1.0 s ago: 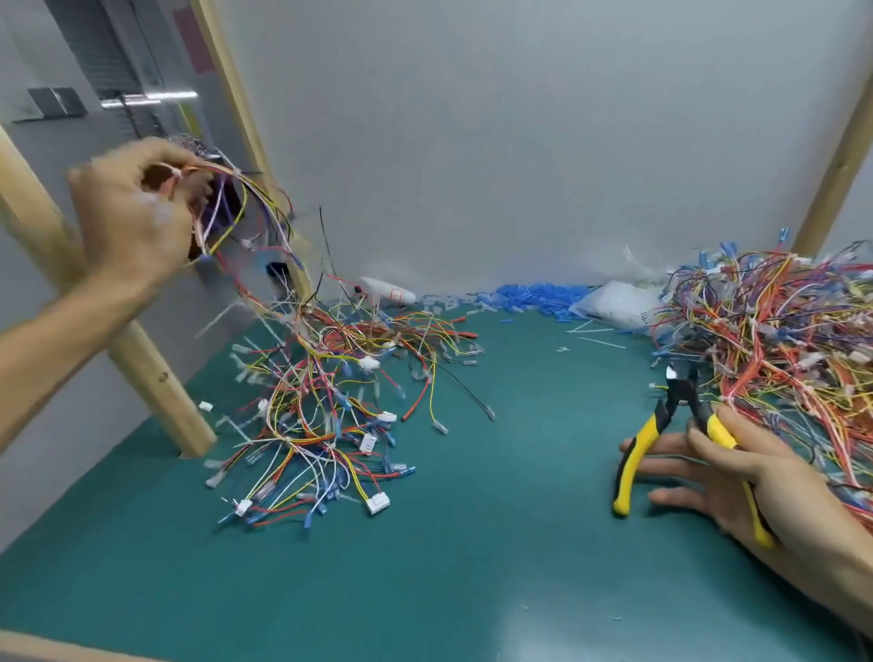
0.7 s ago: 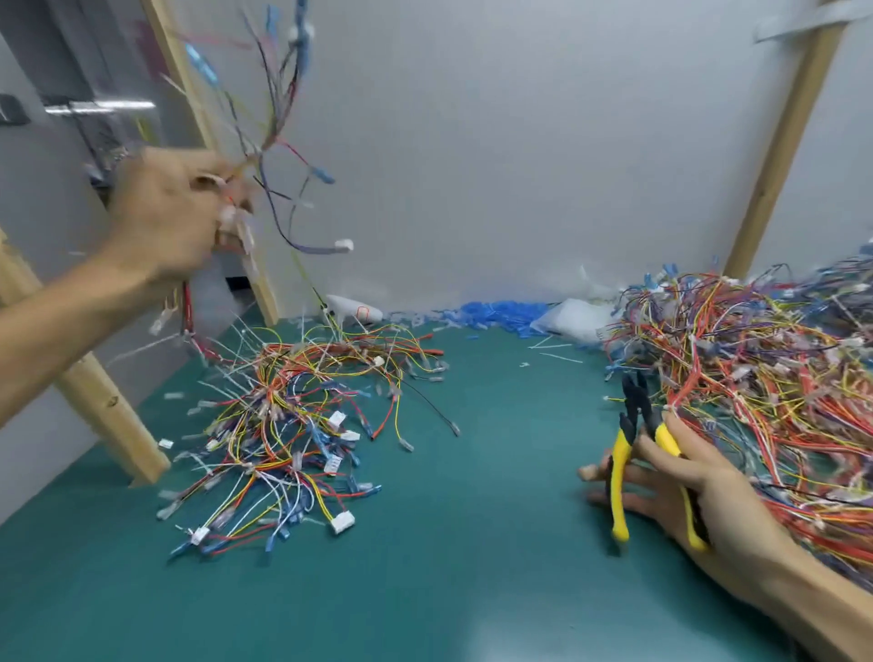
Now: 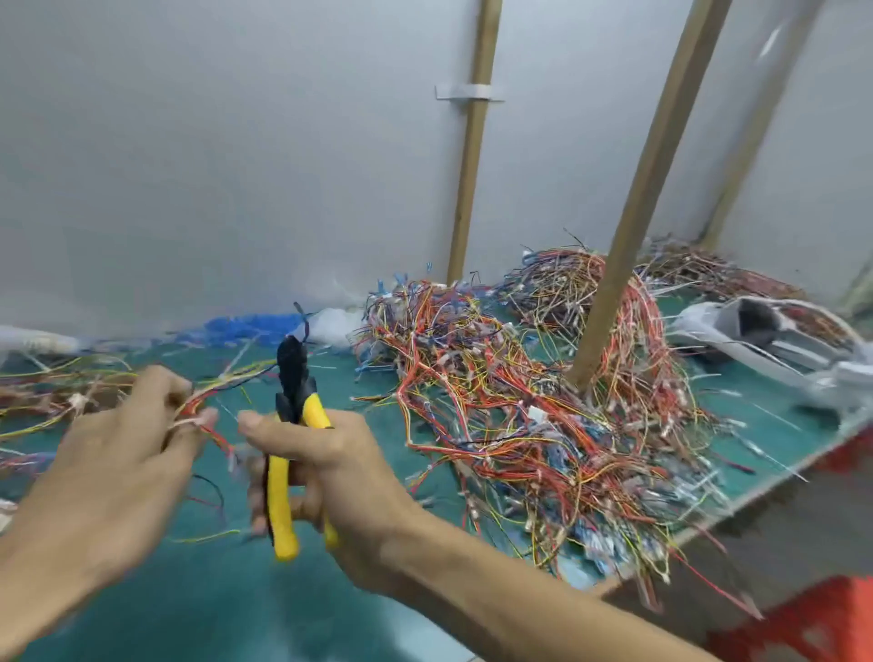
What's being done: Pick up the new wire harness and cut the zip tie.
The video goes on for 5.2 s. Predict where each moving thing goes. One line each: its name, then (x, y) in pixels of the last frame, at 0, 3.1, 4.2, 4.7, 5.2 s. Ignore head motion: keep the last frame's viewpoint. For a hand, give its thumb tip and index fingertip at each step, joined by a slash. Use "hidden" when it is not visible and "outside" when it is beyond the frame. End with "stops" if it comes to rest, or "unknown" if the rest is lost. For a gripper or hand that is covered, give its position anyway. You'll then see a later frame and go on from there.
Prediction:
yellow and black cutting pliers: (296, 430) (337, 275) (326, 408) (321, 416) (316, 427)
multicolored wire harness with zip ties: (198, 410) (287, 419) (170, 494) (143, 498) (114, 504)
left hand: (185, 434)/(181, 419) (120, 658)/(177, 631) (184, 434)/(187, 411) unknown
right hand: (233, 430)/(243, 457) (277, 317)/(281, 300) (333, 418)/(318, 406) unknown

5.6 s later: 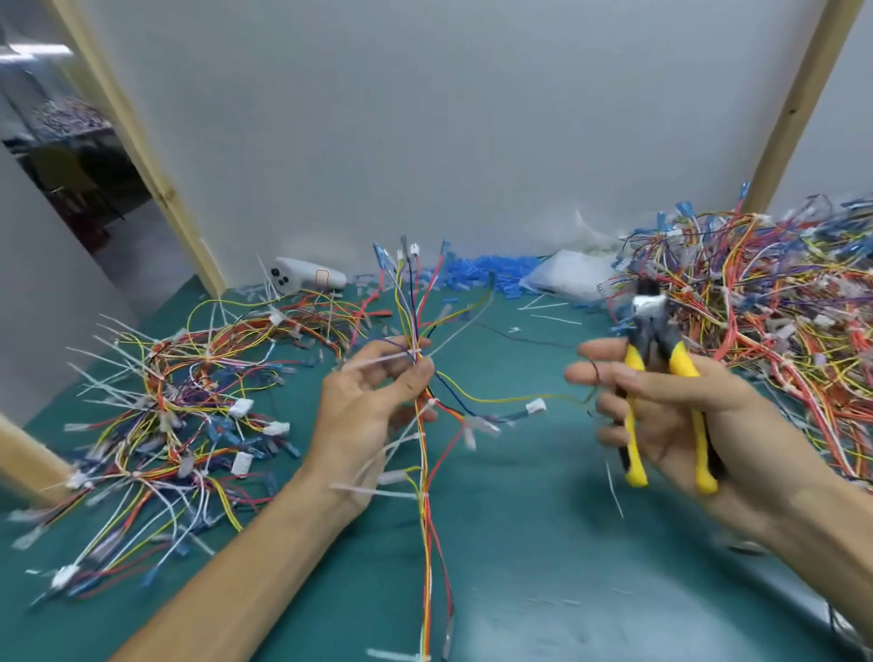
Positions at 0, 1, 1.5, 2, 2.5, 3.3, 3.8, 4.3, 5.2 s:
yellow and black cutting pliers: (660, 375) (643, 384) (646, 381) (649, 377) (559, 419) (566, 424) (566, 419) (556, 424) (557, 430)
multicolored wire harness with zip ties: (420, 444) (461, 345) (460, 374) (458, 416) (486, 400) (498, 413) (498, 413) (495, 424) (487, 409)
left hand: (430, 369)/(427, 347) (340, 338)/(304, 337) (351, 315)/(338, 318) (380, 334)/(399, 317) (460, 393)/(466, 383) (475, 401)/(481, 396) (479, 396)/(474, 393) (477, 392)/(472, 400) (462, 401)/(467, 375)
right hand: (615, 384)/(577, 358) (619, 370)/(596, 334) unknown

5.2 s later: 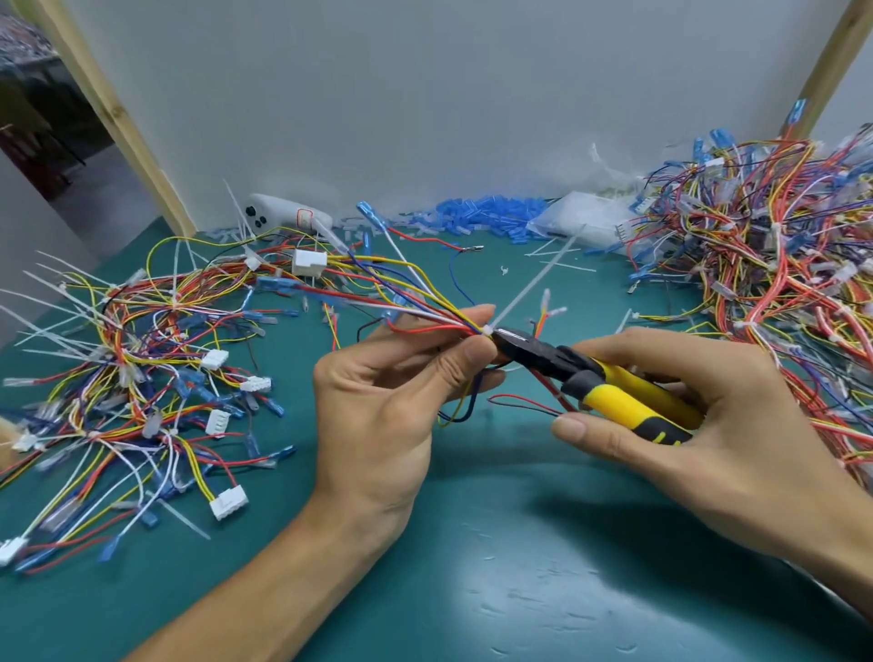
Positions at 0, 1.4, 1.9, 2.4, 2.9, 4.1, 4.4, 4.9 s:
yellow and black cutting pliers: (597, 382) (602, 376) (600, 388) (601, 375) (604, 372) (615, 374) (602, 389) (598, 396)
multicolored wire harness with zip ties: (511, 358) (513, 359) (513, 367) (523, 365) (529, 392) (507, 434) (514, 436) (513, 439)
left hand: (481, 348)/(486, 317) (450, 305)/(457, 339) (529, 362)/(484, 322) (511, 349)/(504, 342) (526, 362)/(512, 388) (499, 389)/(476, 388) (502, 396)/(479, 391) (490, 402)/(486, 388)
right hand: (560, 424)/(561, 381) (567, 417)/(558, 376) (559, 430)/(554, 372) (558, 420)/(560, 364) (567, 413)/(573, 349) (586, 423)/(572, 362) (571, 442)/(564, 380) (562, 440)/(569, 406)

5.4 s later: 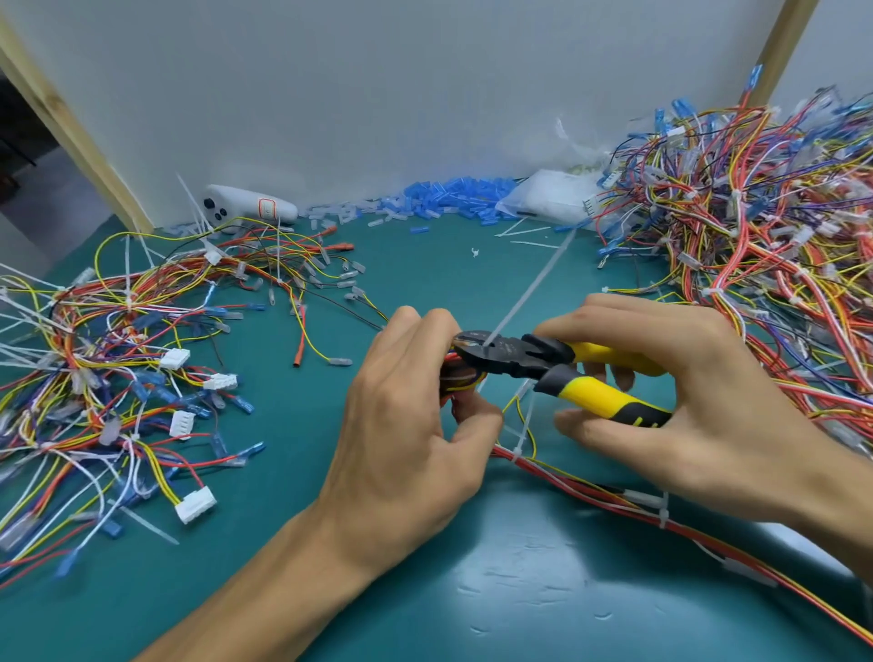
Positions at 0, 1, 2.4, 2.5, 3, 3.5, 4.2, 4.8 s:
yellow and black cutting pliers: (566, 373) (566, 362) (569, 358) (578, 342) (575, 343) (579, 337) (567, 373) (566, 361)
multicolored wire harness with zip ties: (488, 423) (478, 420) (472, 419) (467, 396) (472, 361) (451, 342) (467, 358) (492, 375)
left hand: (462, 390)/(453, 369) (502, 358)/(485, 368) (479, 349)/(459, 379) (460, 332)/(445, 362) (449, 325)/(441, 326) (401, 293)/(375, 286) (432, 314)/(438, 279) (457, 353)/(459, 349)
right hand: (563, 419)/(533, 368) (575, 411)/(539, 368) (593, 426)/(564, 392) (591, 407)/(567, 371) (556, 400)/(575, 370) (602, 410)/(561, 375) (597, 439)/(552, 398) (590, 420)/(557, 383)

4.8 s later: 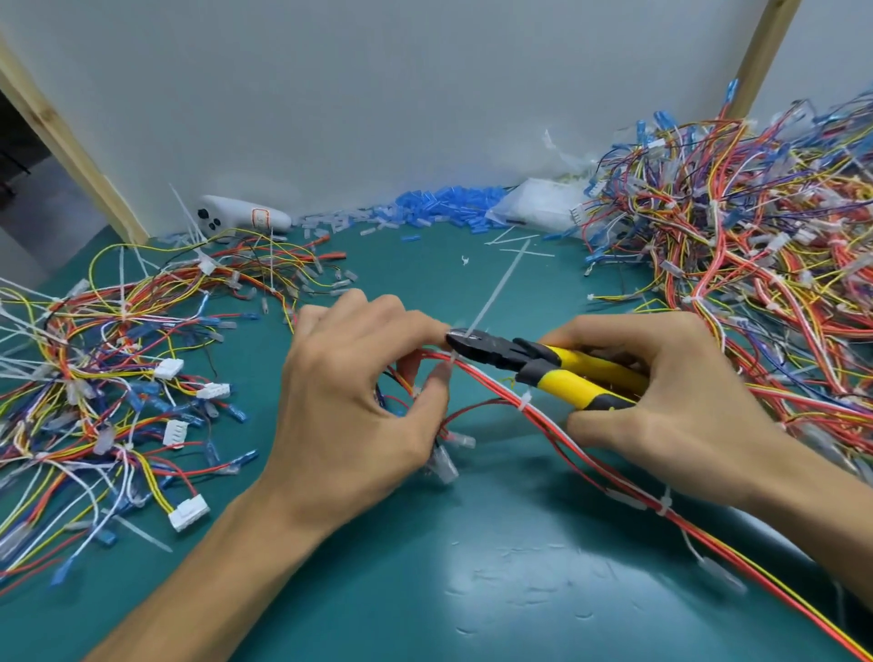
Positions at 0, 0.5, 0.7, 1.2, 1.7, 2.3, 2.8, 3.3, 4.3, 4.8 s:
yellow and black cutting pliers: (548, 369) (541, 372) (538, 367) (541, 367) (540, 400) (536, 397) (535, 396) (539, 399) (547, 394) (546, 404)
multicolored wire harness with zip ties: (477, 382) (475, 404) (466, 414) (465, 429) (483, 438) (485, 440) (485, 435) (491, 434) (489, 433) (500, 434)
left hand: (443, 361)/(445, 358) (455, 366)/(426, 357) (454, 369)/(440, 370) (465, 364)/(414, 401) (465, 388)/(426, 411) (474, 385)/(428, 416) (476, 380)/(429, 414) (482, 380)/(438, 412) (483, 384)/(442, 410) (482, 393)/(451, 417)
right hand: (571, 425)/(540, 390) (554, 438)/(519, 379) (546, 453)/(515, 382) (531, 451)/(514, 386) (550, 446)/(544, 428) (561, 450)/(512, 406) (561, 450)/(539, 415) (570, 458)/(554, 429) (584, 444)/(570, 418) (564, 446)/(599, 427)

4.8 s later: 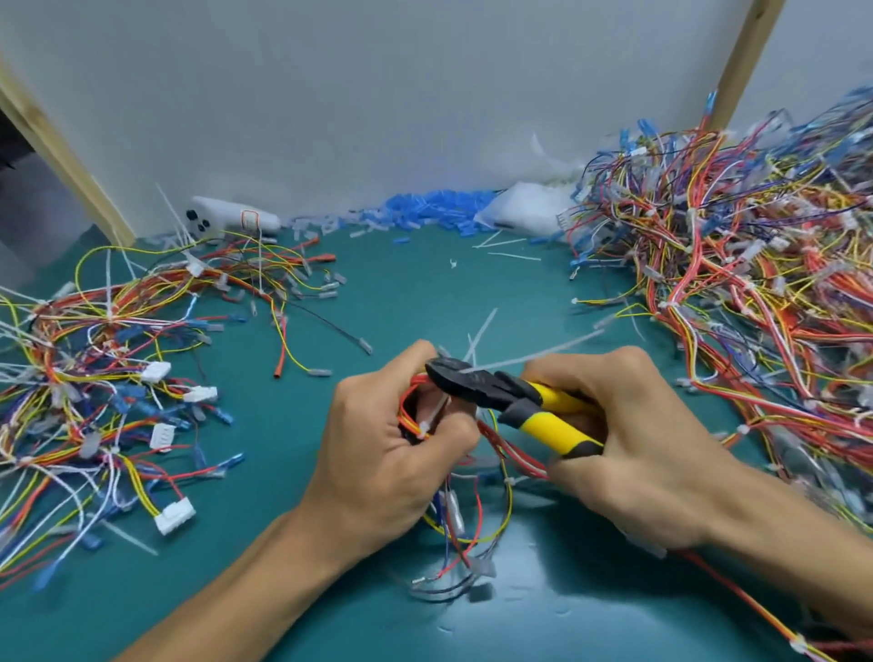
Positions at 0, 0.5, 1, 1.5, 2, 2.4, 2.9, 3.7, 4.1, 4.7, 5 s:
yellow and black cutting pliers: (525, 407) (518, 398) (536, 394) (533, 392) (535, 381) (582, 332) (577, 339) (555, 391) (538, 391) stops
multicolored wire harness with zip ties: (480, 437) (467, 437) (464, 436) (464, 435) (460, 434) (461, 417) (459, 408) (442, 383) (452, 389) (459, 393) (459, 391)
left hand: (464, 397)/(432, 420) (458, 389)/(414, 416) (454, 378)/(401, 415) (458, 365)/(398, 410) (458, 369)/(398, 411) (451, 360)/(400, 402) (443, 358)/(399, 387) (394, 341)/(393, 346) (418, 363)/(409, 338) (422, 372)/(409, 335) (429, 360)/(437, 311)
right hand: (541, 448)/(575, 430) (546, 454)/(559, 423) (563, 454)/(552, 418) (568, 469)/(534, 431) (592, 470)/(537, 444) (614, 398)/(526, 378) (619, 416)/(514, 352) (610, 477)/(512, 405) (588, 477)/(525, 418) (588, 477)/(526, 415) (597, 471)/(532, 419)

